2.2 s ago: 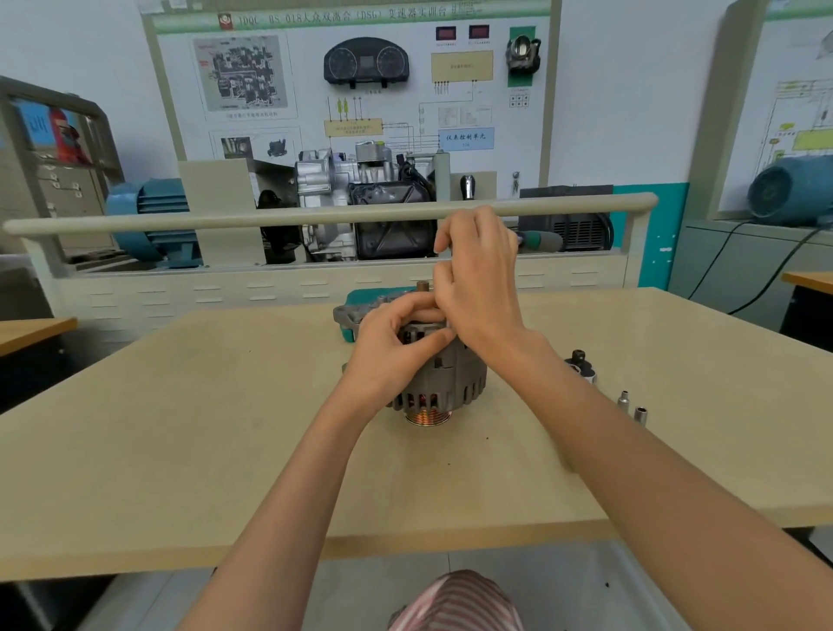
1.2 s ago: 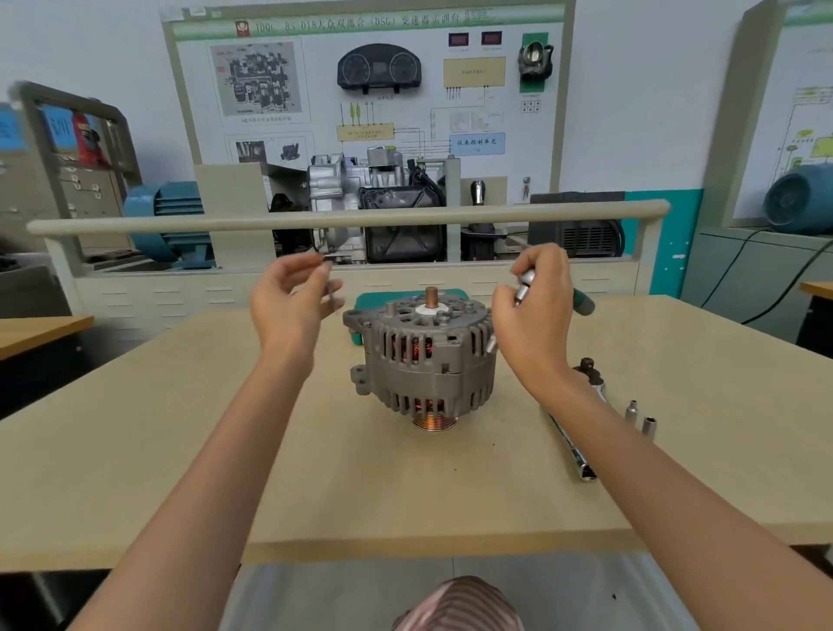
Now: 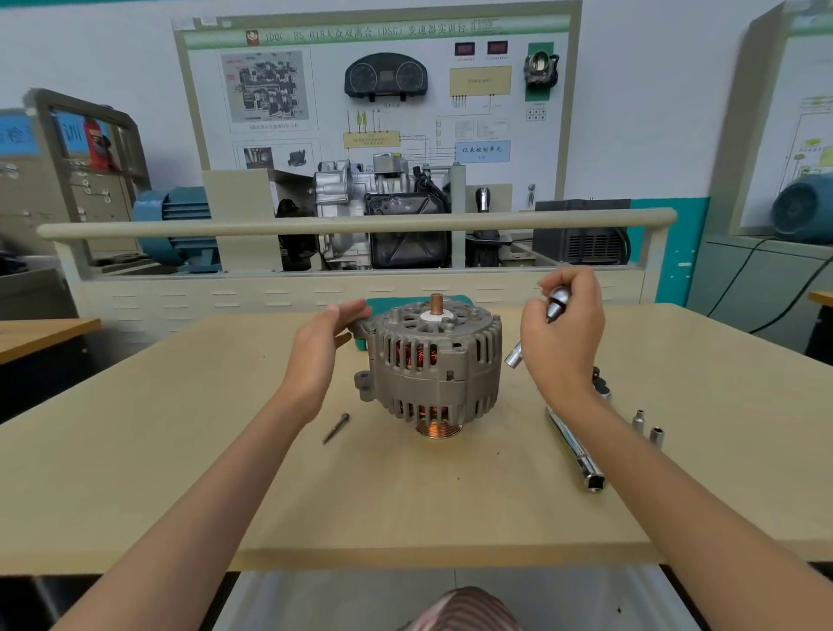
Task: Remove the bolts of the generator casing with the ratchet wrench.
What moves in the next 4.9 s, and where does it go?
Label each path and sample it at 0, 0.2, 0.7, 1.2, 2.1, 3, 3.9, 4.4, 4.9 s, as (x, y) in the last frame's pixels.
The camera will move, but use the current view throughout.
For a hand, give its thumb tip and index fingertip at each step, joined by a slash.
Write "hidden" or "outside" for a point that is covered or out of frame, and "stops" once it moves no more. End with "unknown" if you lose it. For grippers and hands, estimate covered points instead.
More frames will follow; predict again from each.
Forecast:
green-handled ratchet wrench: (562, 307) (557, 296) (519, 277) (506, 261) (491, 256) (498, 255) (462, 263) (499, 260) (449, 263)
left hand: (334, 307)/(367, 297) (330, 308)/(358, 296) (365, 304)/(386, 294) (421, 297)/(441, 287) (461, 332)/(470, 333) (466, 325)/(481, 322) (458, 327)/(468, 327) (439, 339)/(452, 337) (460, 326)/(466, 325)
right hand: (536, 304)/(542, 286) (528, 288)/(533, 268) (486, 275)/(477, 254) (466, 279)/(454, 258) (433, 265)/(438, 285) (457, 248)/(454, 292) (450, 244)/(449, 281) (424, 250)/(426, 284) (453, 231)/(449, 272)

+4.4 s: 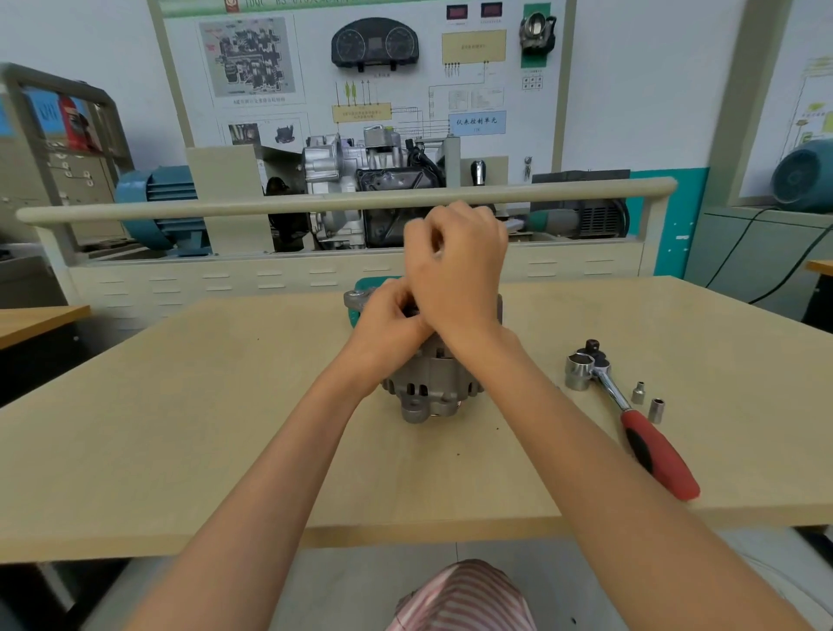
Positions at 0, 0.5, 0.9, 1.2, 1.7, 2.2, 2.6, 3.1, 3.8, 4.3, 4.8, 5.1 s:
green-handled ratchet wrench: (497, 228) (444, 233) (490, 231) (425, 233) (455, 232) (509, 232) (416, 230) (464, 230) (496, 224) (458, 230) (444, 232) (465, 229)
left hand: (435, 314)/(449, 311) (457, 300)/(464, 298) (450, 308)/(461, 299) (459, 300)/(461, 294) (457, 303)/(466, 295) (437, 311)/(452, 303) (461, 296)/(466, 293) (459, 303)/(471, 294) (429, 315)/(442, 312) (446, 307)/(457, 301) (457, 299)/(466, 293) (440, 309)/(453, 305)
right hand: (418, 220)/(421, 256) (448, 199)/(444, 242) (438, 214)/(431, 255) (455, 195)/(460, 237) (434, 208)/(428, 256) (423, 238)/(430, 252) (459, 188)/(465, 234) (448, 205)/(454, 245) (411, 224)/(412, 255) (430, 209)/(422, 252) (445, 193)/(447, 237) (423, 220)/(411, 255)

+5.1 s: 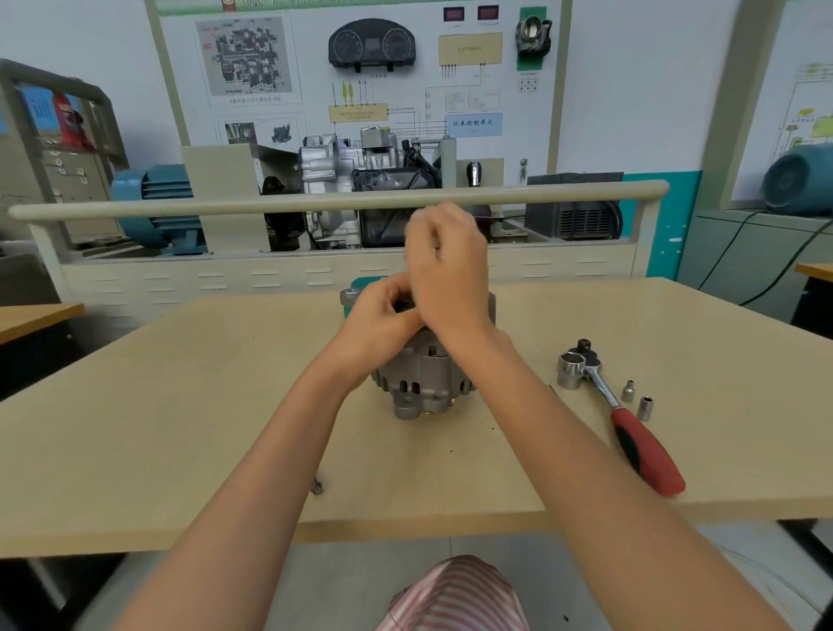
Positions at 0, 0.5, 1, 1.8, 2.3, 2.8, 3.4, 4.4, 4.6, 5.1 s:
green-handled ratchet wrench: (458, 229) (438, 231) (497, 230) (481, 226) (490, 223) (429, 232) (436, 226) (436, 233) (448, 231) (491, 225)
left hand: (434, 307)/(446, 303) (450, 298)/(462, 291) (429, 309)/(447, 304) (431, 307)/(442, 305) (428, 311)/(442, 299) (449, 295)/(456, 292) (447, 293)/(444, 293) (449, 296)/(463, 290) (444, 300)/(456, 297) (425, 311)/(440, 313)
right hand: (417, 220)/(405, 254) (453, 189)/(445, 239) (414, 232)/(417, 254) (412, 221)/(413, 256) (411, 235)/(415, 253) (438, 202)/(444, 236) (395, 231)/(386, 226) (407, 208)/(416, 252) (418, 203)/(415, 255) (414, 217)/(411, 246)

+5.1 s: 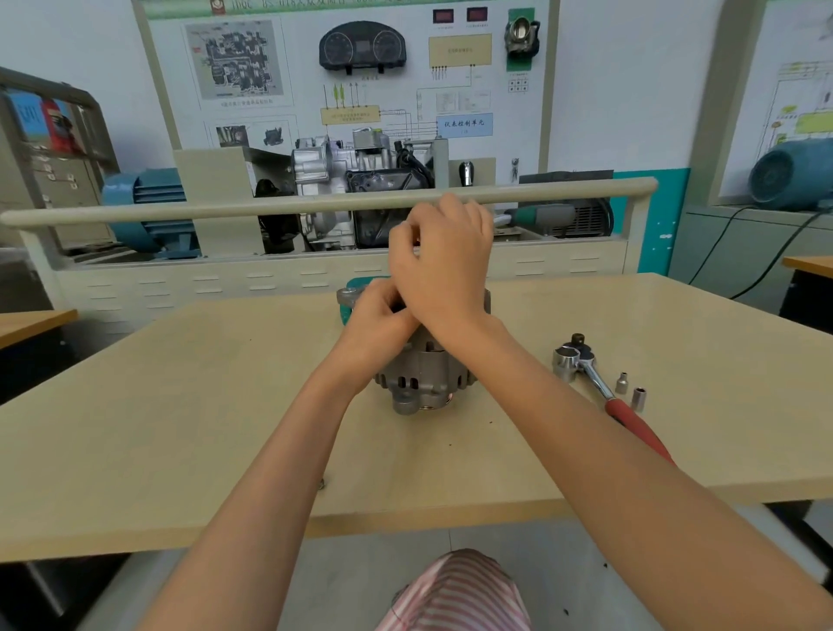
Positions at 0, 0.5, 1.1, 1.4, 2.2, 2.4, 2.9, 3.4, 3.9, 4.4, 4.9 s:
green-handled ratchet wrench: (485, 221) (445, 228) (440, 227) (450, 230) (447, 230) (489, 218) (404, 233) (470, 218) (420, 226) (438, 222) (491, 223)
left hand: (422, 307)/(437, 309) (438, 296)/(449, 294) (441, 292)/(457, 291) (424, 307)/(435, 304) (431, 304)/(441, 302) (422, 302)/(431, 302) (439, 295)/(441, 293) (422, 304)/(428, 311) (443, 301)/(450, 298) (441, 298)/(450, 299) (424, 303)/(433, 303)
right hand: (409, 215)/(407, 243) (416, 218)/(406, 248) (418, 202)/(416, 243) (407, 220)/(401, 246) (410, 219)/(405, 248) (403, 231)/(415, 237) (403, 199)/(404, 238) (400, 214)/(403, 241) (430, 196)/(413, 239) (414, 197)/(422, 241) (408, 236)/(423, 239)

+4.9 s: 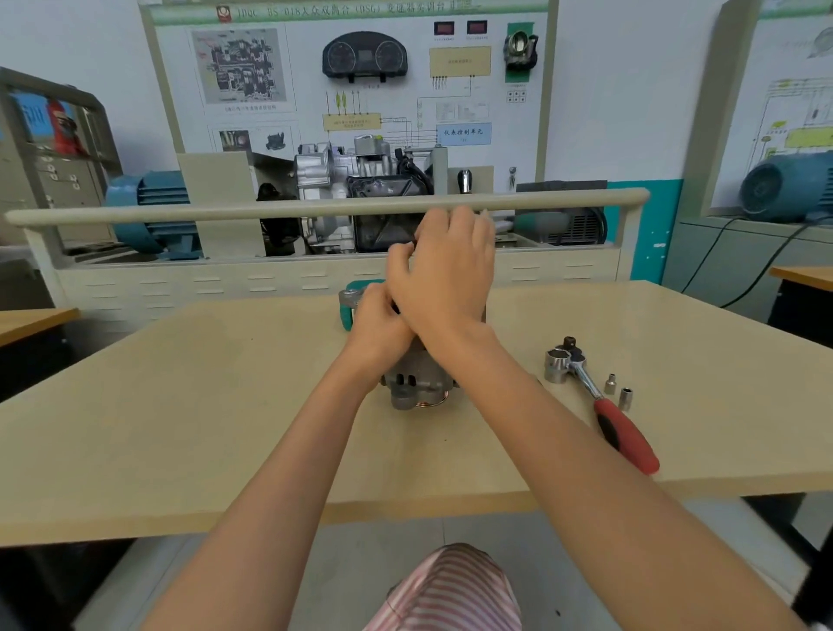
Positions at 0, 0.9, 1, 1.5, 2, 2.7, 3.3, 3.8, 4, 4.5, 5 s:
green-handled ratchet wrench: (487, 229) (478, 226) (444, 229) (482, 228) (420, 231) (412, 232) (413, 231) (457, 227) (416, 231) (493, 231) (402, 234)
left hand: (422, 304)/(431, 303) (421, 308)/(432, 311) (433, 302)/(445, 303) (423, 307)/(434, 307) (432, 300)/(444, 299) (441, 295)/(445, 291) (441, 293)/(443, 285) (426, 305)/(437, 302) (442, 294)/(450, 289) (428, 303)/(437, 299) (444, 295)/(459, 291)
right hand: (408, 240)/(422, 243) (406, 230)/(414, 244) (411, 216)/(410, 249) (414, 228)/(420, 243) (410, 214)/(402, 251) (429, 203)/(420, 236) (425, 205)/(430, 237) (401, 233)/(406, 244) (419, 207)/(426, 239) (413, 244)/(423, 236) (406, 200)/(421, 237)

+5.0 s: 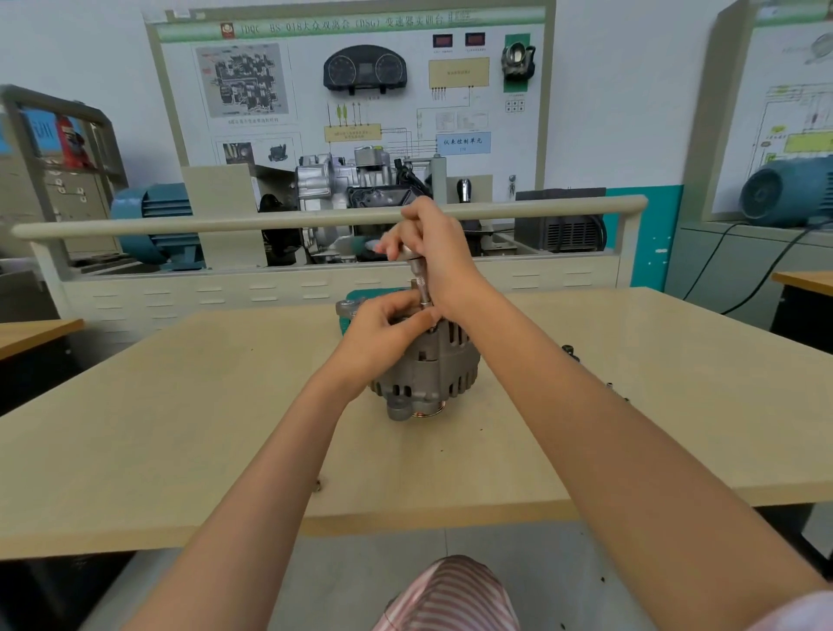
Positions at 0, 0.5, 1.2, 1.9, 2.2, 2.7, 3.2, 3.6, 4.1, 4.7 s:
green-handled ratchet wrench: (394, 247) (412, 240) (433, 244) (499, 248) (479, 248) (419, 243) (470, 237) (404, 240) (463, 238) (433, 240)
left hand: (437, 306)/(452, 302) (436, 310)/(450, 297) (436, 309)/(452, 321) (411, 316)/(425, 316) (432, 308)/(446, 318) (435, 301)/(450, 297) (410, 324)/(418, 329) (435, 303)/(450, 297) (412, 323)/(421, 332) (429, 312)/(440, 311)
right hand: (399, 213)/(412, 250) (428, 214)/(420, 243) (397, 228)/(414, 264) (404, 257)/(417, 257) (410, 233)/(417, 258) (417, 209)/(419, 243) (400, 234)/(400, 260) (431, 208)/(432, 246) (397, 234)/(400, 261) (418, 221)/(417, 258)

